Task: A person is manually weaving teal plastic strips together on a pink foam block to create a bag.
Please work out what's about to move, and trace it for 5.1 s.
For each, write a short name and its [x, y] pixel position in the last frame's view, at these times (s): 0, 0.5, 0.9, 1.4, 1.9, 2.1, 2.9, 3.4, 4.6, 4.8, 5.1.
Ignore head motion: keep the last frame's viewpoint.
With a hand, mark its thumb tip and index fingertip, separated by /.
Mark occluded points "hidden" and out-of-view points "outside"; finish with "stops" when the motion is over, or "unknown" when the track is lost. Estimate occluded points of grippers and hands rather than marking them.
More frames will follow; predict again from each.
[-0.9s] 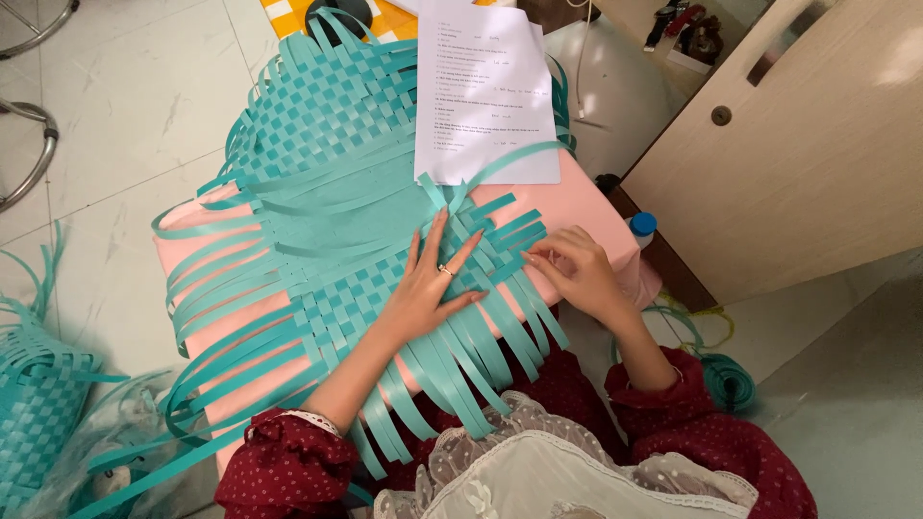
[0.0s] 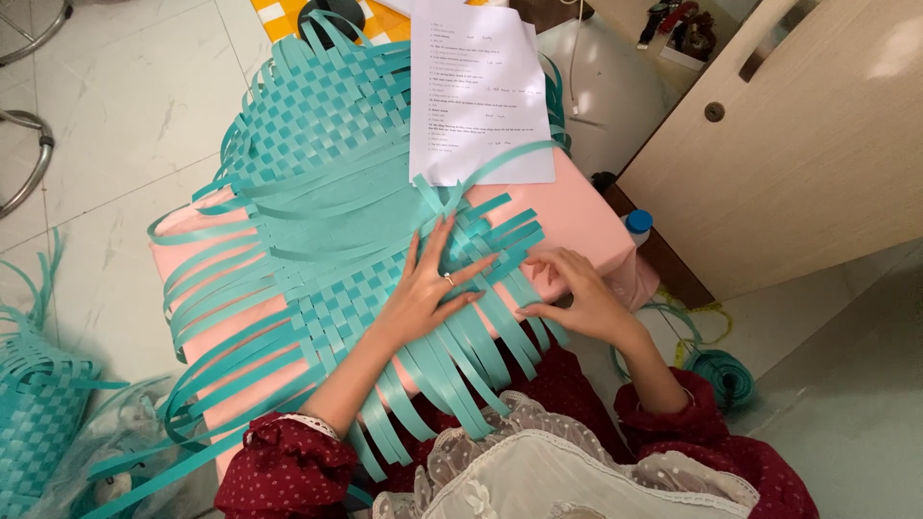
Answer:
left hand: [482, 294]/[496, 256] [477, 295]/[500, 281] [478, 293]/[494, 258] [459, 280]/[460, 229] [329, 403]/[269, 329] [317, 399]/[256, 337] [305, 392]/[252, 340] stops
right hand: [523, 314]/[526, 261] [552, 247]/[549, 232] [536, 257]/[534, 243] [514, 260]/[521, 248] [518, 258]/[515, 235] [514, 261]/[504, 234] [469, 287]/[459, 259] [380, 453]/[327, 407] [385, 432]/[337, 394] [471, 297]/[454, 247] [520, 288]/[496, 257]

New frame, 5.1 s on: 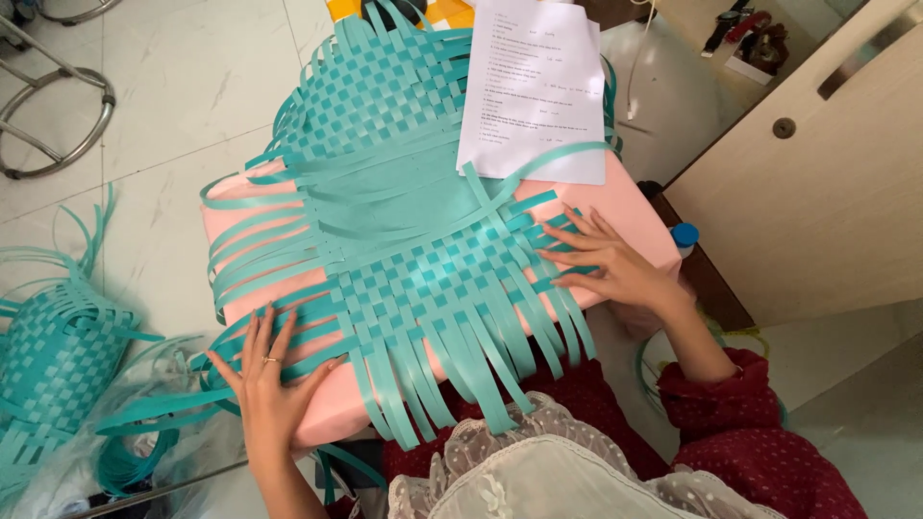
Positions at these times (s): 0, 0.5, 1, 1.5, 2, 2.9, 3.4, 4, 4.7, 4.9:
left hand: [336, 365]/[294, 312] [333, 360]/[298, 316] [431, 349]/[409, 255] [427, 328]/[414, 259] [431, 336]/[408, 254] [428, 344]/[404, 250] [427, 333]/[409, 248] [402, 388]/[394, 347] [226, 491]/[237, 473] [305, 468]/[308, 476]
right hand: [559, 288]/[538, 255] [555, 267]/[542, 248] [441, 328]/[416, 267] [439, 311]/[419, 278] [438, 308]/[420, 278] [437, 320]/[419, 278] [434, 313]/[420, 279] [439, 316]/[417, 271] [494, 295]/[485, 282] [521, 279]/[514, 277]

